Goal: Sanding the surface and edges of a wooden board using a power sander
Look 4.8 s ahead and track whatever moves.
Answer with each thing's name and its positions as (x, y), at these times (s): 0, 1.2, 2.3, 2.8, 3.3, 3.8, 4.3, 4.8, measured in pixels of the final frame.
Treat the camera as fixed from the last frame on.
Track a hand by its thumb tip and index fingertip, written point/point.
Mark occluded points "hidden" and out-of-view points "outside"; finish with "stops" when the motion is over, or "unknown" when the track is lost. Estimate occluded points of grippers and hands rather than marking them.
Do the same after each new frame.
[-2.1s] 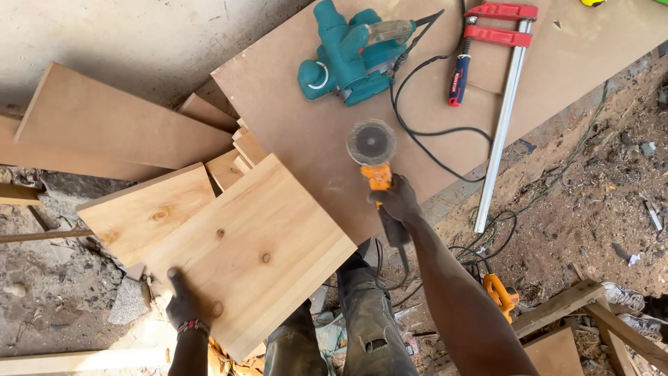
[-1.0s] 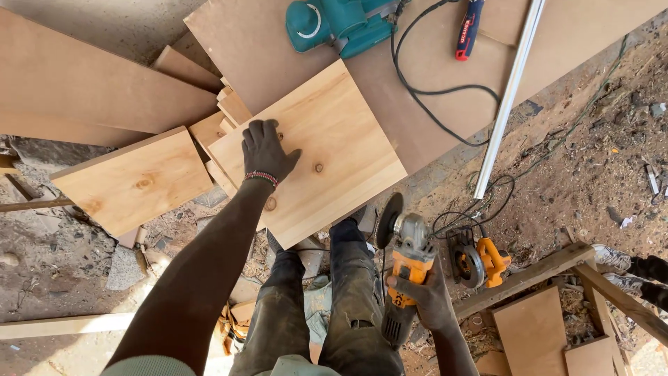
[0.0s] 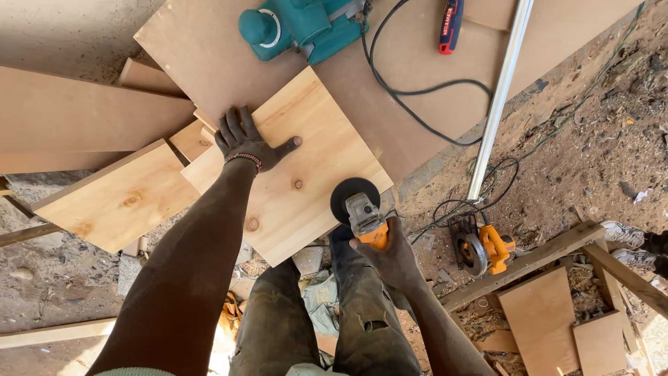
orange angle grinder with sanding disc: (376, 239) (372, 218) (290, 265) (370, 216) (274, 291) (381, 229) (292, 291) (364, 246)
right hand: (353, 243)/(381, 230) (350, 217)/(366, 215) (267, 277)/(286, 261) (347, 217)/(360, 217) (254, 305)/(276, 279) (357, 227)/(370, 231) (270, 302)/(291, 280) (341, 251)/(358, 248)

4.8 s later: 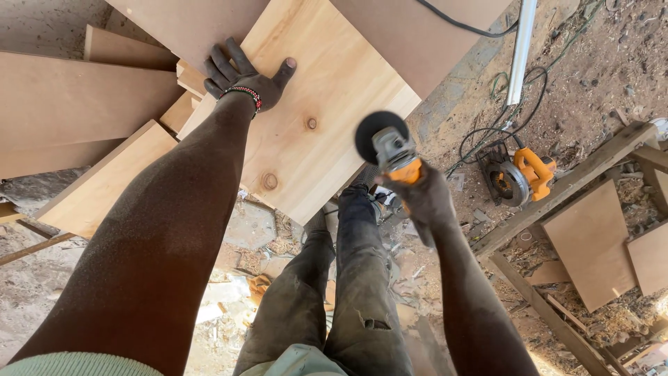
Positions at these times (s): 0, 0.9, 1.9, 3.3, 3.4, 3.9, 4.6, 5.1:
orange angle grinder with sanding disc: (405, 173) (358, 212) (333, 203) (389, 139) (395, 123) (276, 225) (380, 121) (287, 222)
right hand: (379, 185)/(397, 178) (339, 228)/(357, 203) (309, 217)/(330, 197) (361, 143)/(377, 142) (366, 119)/(384, 130) (254, 245)/(286, 225) (350, 125)/(366, 127) (269, 240)/(295, 218)

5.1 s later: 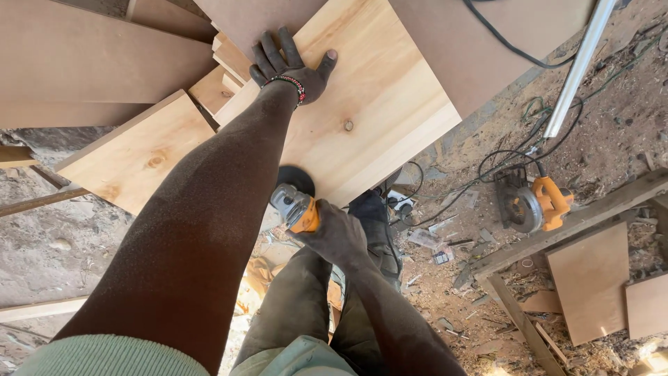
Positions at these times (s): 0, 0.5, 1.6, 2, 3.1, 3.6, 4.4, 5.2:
orange angle grinder with sanding disc: (307, 218) (433, 119) (331, 203) (342, 194) (316, 206) (311, 210) (311, 194) (326, 214)
right hand: (287, 234)/(314, 215) (403, 119)/(421, 129) (307, 217)/(334, 198) (316, 205)/(348, 193) (290, 218)/(320, 205) (290, 227)/(319, 207) (296, 220)/(315, 183) (330, 243)/(332, 209)

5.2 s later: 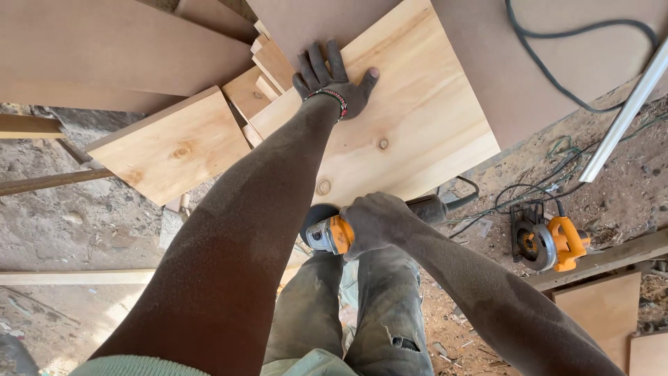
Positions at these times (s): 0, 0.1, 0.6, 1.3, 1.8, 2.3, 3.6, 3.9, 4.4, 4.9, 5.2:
orange angle grinder with sanding disc: (348, 232) (344, 217) (353, 239) (364, 241) (458, 150) (335, 215) (475, 189) (405, 232) (463, 224) (377, 259) (395, 245)
right hand: (348, 262)/(354, 227) (342, 247)/(350, 213) (358, 267)/(358, 231) (365, 272)/(371, 234) (426, 153)/(446, 160) (314, 233)/(341, 212) (447, 185)/(460, 189) (380, 242)/(406, 213) (431, 226)/(450, 217) (355, 271)/(371, 253) (372, 258)/(397, 235)

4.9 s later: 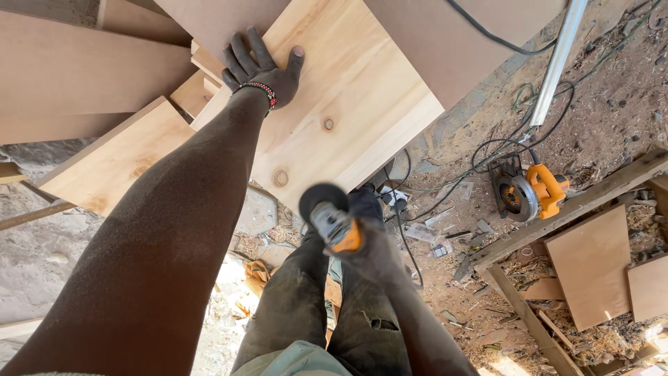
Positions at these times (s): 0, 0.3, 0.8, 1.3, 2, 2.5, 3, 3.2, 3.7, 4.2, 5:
square pine board with three knots: (318, 108) (320, 105) (306, 104) (321, 104) (301, 148) (322, 109) stops
orange angle grinder with sanding disc: (347, 238) (360, 220) (553, 159) (540, 179) (514, 226) (492, 204) (443, 121) (388, 147) (352, 185) (314, 215) (317, 206)
left hand: (298, 48)/(249, 30) (300, 44)/(251, 25) (279, 132)/(198, 127) (290, 194)/(316, 189) (257, 77)/(240, 80) (361, 17)/outside (320, 40)/outside stops
right hand: (326, 253)/(341, 234) (339, 238)/(362, 211) (517, 144)/(535, 157) (537, 158)/(529, 162) (499, 223)/(493, 215) (461, 210)/(474, 210) (412, 126)/(432, 133) (357, 156)/(375, 144) (322, 198)/(352, 178) (291, 231)/(320, 208) (292, 220)/(322, 203)

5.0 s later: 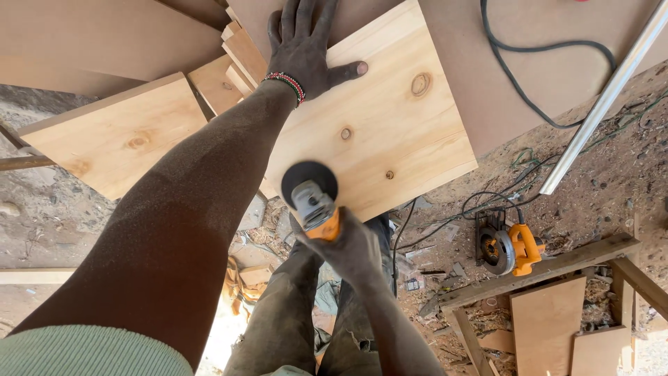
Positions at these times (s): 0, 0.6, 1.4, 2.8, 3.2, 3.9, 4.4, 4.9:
orange angle grinder with sanding disc: (325, 227) (409, 189) (437, 181) (454, 192) (321, 253) (457, 199) (331, 255) (446, 198)
right hand: (298, 236)/(328, 224) (379, 188)/(391, 183) (408, 181)/(422, 175) (424, 187)/(438, 190) (298, 267)/(328, 247) (426, 196)/(439, 202) (310, 271)/(336, 249) (415, 202)/(428, 191)

